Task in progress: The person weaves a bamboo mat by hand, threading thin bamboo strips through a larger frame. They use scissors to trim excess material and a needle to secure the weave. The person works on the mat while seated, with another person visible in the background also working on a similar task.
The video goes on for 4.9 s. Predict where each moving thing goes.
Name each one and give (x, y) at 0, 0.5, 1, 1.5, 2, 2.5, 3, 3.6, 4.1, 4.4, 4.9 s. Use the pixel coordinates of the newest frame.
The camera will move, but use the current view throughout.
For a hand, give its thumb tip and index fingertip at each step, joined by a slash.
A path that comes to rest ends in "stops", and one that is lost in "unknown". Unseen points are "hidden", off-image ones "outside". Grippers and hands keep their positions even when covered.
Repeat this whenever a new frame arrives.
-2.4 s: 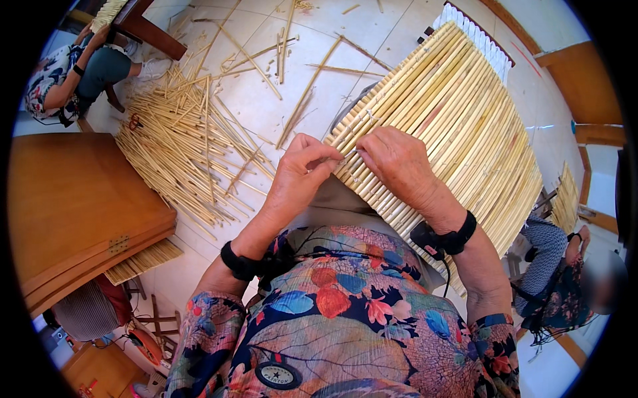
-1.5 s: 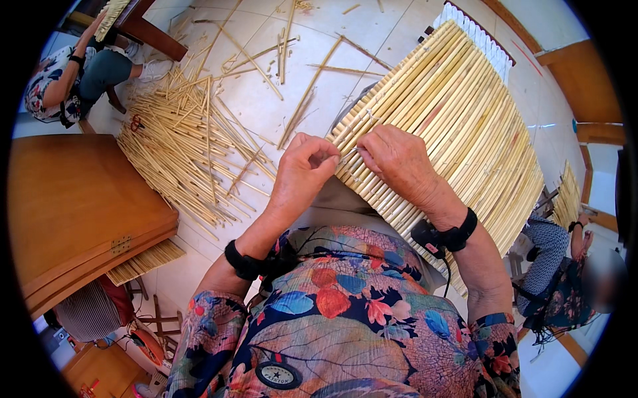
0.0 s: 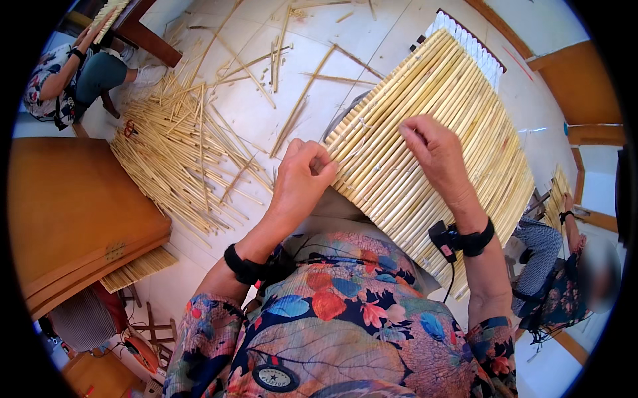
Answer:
white thread: (364, 147) (352, 159) (348, 159) (351, 154) (351, 148) (352, 158) (350, 158) (339, 166) (338, 165) (344, 161) (349, 154)
sewing needle: (401, 126) (373, 150) (364, 151) (365, 148) (365, 145) (365, 158) (359, 159) hidden hidden hidden hidden
left hand: (332, 164)/(324, 165) (330, 171)/(329, 164) (328, 171)/(329, 160) (344, 162)/(341, 153) (338, 153)/(338, 151) (341, 165)/(341, 158) (337, 163)/(340, 158) (331, 179)/(333, 157) (330, 181)/(332, 163) stops
right hand: (404, 131)/(407, 129) (379, 157)/(378, 153) (373, 153)/(371, 147) (361, 149)/(366, 145) (365, 151)/(364, 144) (366, 163)/(365, 156) (358, 165)/(360, 157) (358, 160)/(362, 157) (357, 158)/(360, 155) (359, 148)/(362, 145) (370, 138)/(371, 132)

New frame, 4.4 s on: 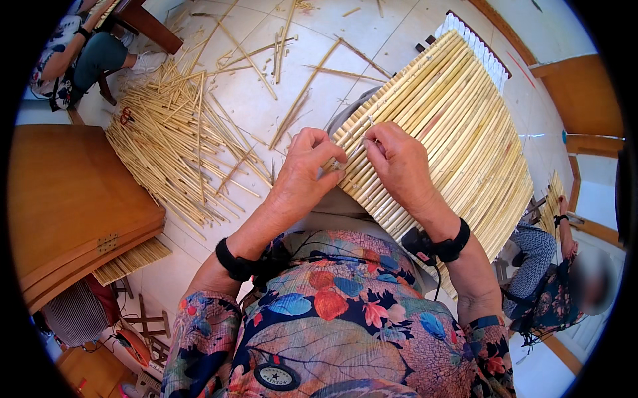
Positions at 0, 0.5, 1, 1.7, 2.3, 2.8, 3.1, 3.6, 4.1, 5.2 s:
woven bamboo mat: (441, 155) (441, 155) (442, 155) (442, 157) (444, 156) (442, 156) (441, 155) (441, 148) (446, 165) (419, 149)
white thread: (351, 157) (357, 150) (353, 158) (353, 165) (355, 166) (352, 169) (346, 170) (377, 159) hidden hidden
sewing needle: hidden hidden hidden hidden (384, 152) (363, 162) (350, 169) (444, 154) (507, 255) hidden
left hand: (336, 174)/(341, 160) (335, 176)/(340, 161) (336, 174)/(340, 158) (341, 172)/(344, 161) (342, 168)/(341, 161) (341, 169)/(342, 160) (339, 171)/(340, 161) (329, 160)/(330, 152) (315, 144)/(322, 140) (295, 113)/(286, 116)
right hand: (368, 144)/(370, 141) (378, 135)/(379, 129) (372, 162)/(367, 145) (363, 165)/(365, 164) (366, 160)/(369, 156) (358, 175)/(367, 180) (351, 171)/(358, 187) (449, 158)/(431, 156) (508, 257)/(507, 251) (399, 249)/(400, 248)

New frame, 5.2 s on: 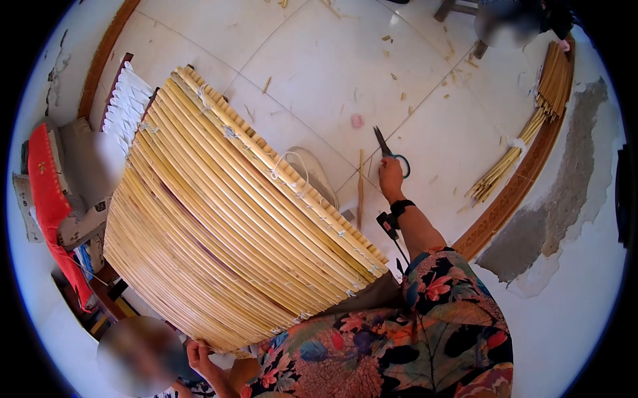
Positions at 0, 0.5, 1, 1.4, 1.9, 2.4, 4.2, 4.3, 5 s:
woven bamboo mat: (219, 219) (222, 236) (203, 266) (191, 280) (180, 284) (177, 285) (61, 269) (58, 267) (105, 290)
blue-handled scissors: (390, 154) (394, 150) (224, 394) (204, 379) (201, 374) (203, 366) hidden hidden (384, 191)
white thread: hidden hidden hidden (212, 346) (212, 348) (207, 357) (219, 303) stops
left hand: (199, 343)/(202, 344) (193, 340)/(194, 337) (201, 338)/(201, 335) (208, 338)/(206, 334) (210, 340)/(208, 340) (202, 349)/(201, 350) outside/(99, 386) outside/(96, 388) (168, 344)/(137, 351)
right hand: (382, 165)/(382, 161) (393, 164)/(399, 151) (322, 238)/(277, 196) (241, 320)/(220, 311) (237, 324)/(218, 312) (238, 315)/(221, 306) (389, 165)/(398, 164) (385, 167)/(395, 166) (370, 119)/(360, 116)

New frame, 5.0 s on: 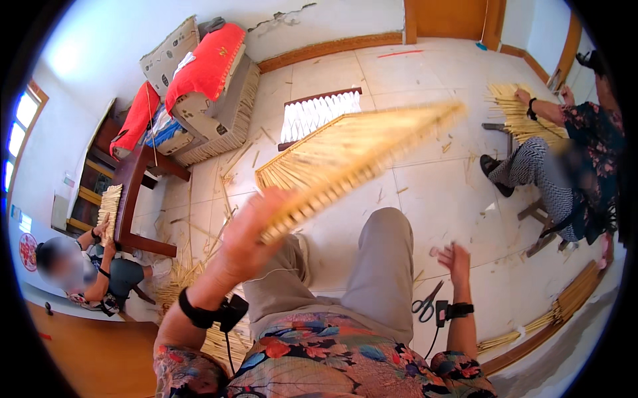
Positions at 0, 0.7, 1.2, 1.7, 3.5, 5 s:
woven bamboo mat: (344, 154) (344, 195) (343, 124) (332, 119) stops
left hand: (282, 229)/(282, 196) (299, 282)/(307, 265) (265, 273)/(264, 261) (245, 264)/(239, 260) unknown
right hand: (454, 250)/(447, 247) (385, 237)/(381, 223) (364, 161)/(356, 160) (372, 277)/(368, 261) (393, 302)/(401, 288) (391, 301)/(398, 294)

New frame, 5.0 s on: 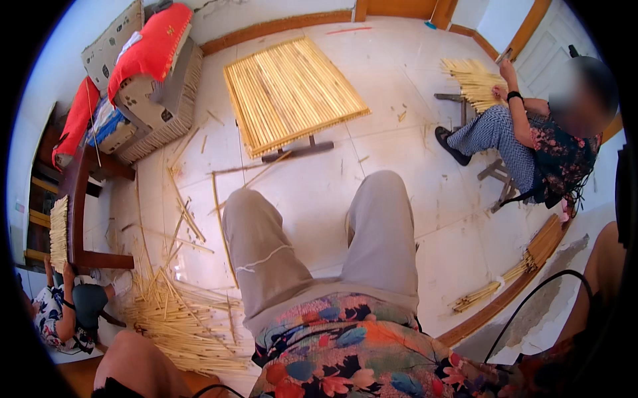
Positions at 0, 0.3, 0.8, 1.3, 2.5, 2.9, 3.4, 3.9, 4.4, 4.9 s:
left hand: (259, 360)/(251, 320) (246, 366)/(235, 323) (256, 356)/(246, 316) (259, 348)/(251, 312) (149, 312)/(133, 279) (269, 259)/(263, 238) (266, 260)/(259, 243) (228, 269)/(231, 265) (230, 259)/(226, 266) (230, 263)/(225, 267)
right hand: (374, 273)/(376, 265) (375, 273)/(378, 265) (377, 272)/(379, 265) (404, 242)/(400, 232) unknown

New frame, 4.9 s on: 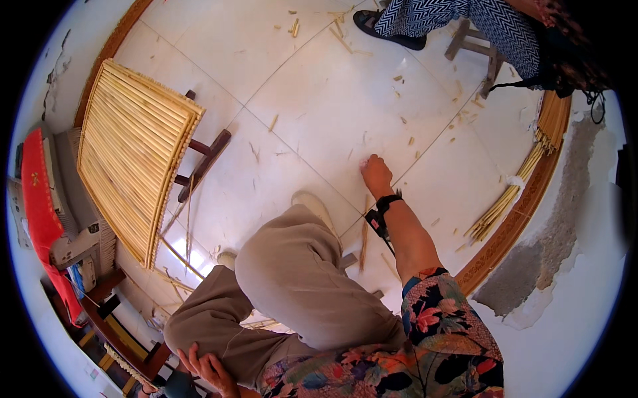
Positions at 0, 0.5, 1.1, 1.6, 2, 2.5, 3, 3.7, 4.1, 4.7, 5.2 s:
white thread: (230, 340) (230, 340) (230, 340) (230, 340) (230, 340) (230, 340) (230, 340) (228, 352) (201, 375) hidden hidden
small pink-white thread bundle: (363, 165) (378, 208) (356, 203) (356, 203) (356, 203) (354, 182) (351, 148) outside (201, 397) (190, 391) (178, 387)
left hand: (212, 356)/(212, 357) (209, 358)/(213, 361) (210, 359)/(213, 363) (211, 360)/(214, 363) (211, 360)/(214, 363) (226, 366)/(224, 366) (219, 368)/(217, 368) (217, 366)/(218, 364) (192, 380)/(192, 377) (181, 347)/(176, 343) (194, 392)/(166, 371)
right hand: (359, 165)/(369, 161) (382, 199)/(380, 195) (374, 211)/(380, 213) (375, 208)/(379, 209) (377, 203)/(379, 202) (359, 198)/(365, 195) (353, 139)/(351, 140) outside/(216, 393) (206, 390)/(196, 385) (195, 387)/(185, 378) (179, 386)/(175, 378)

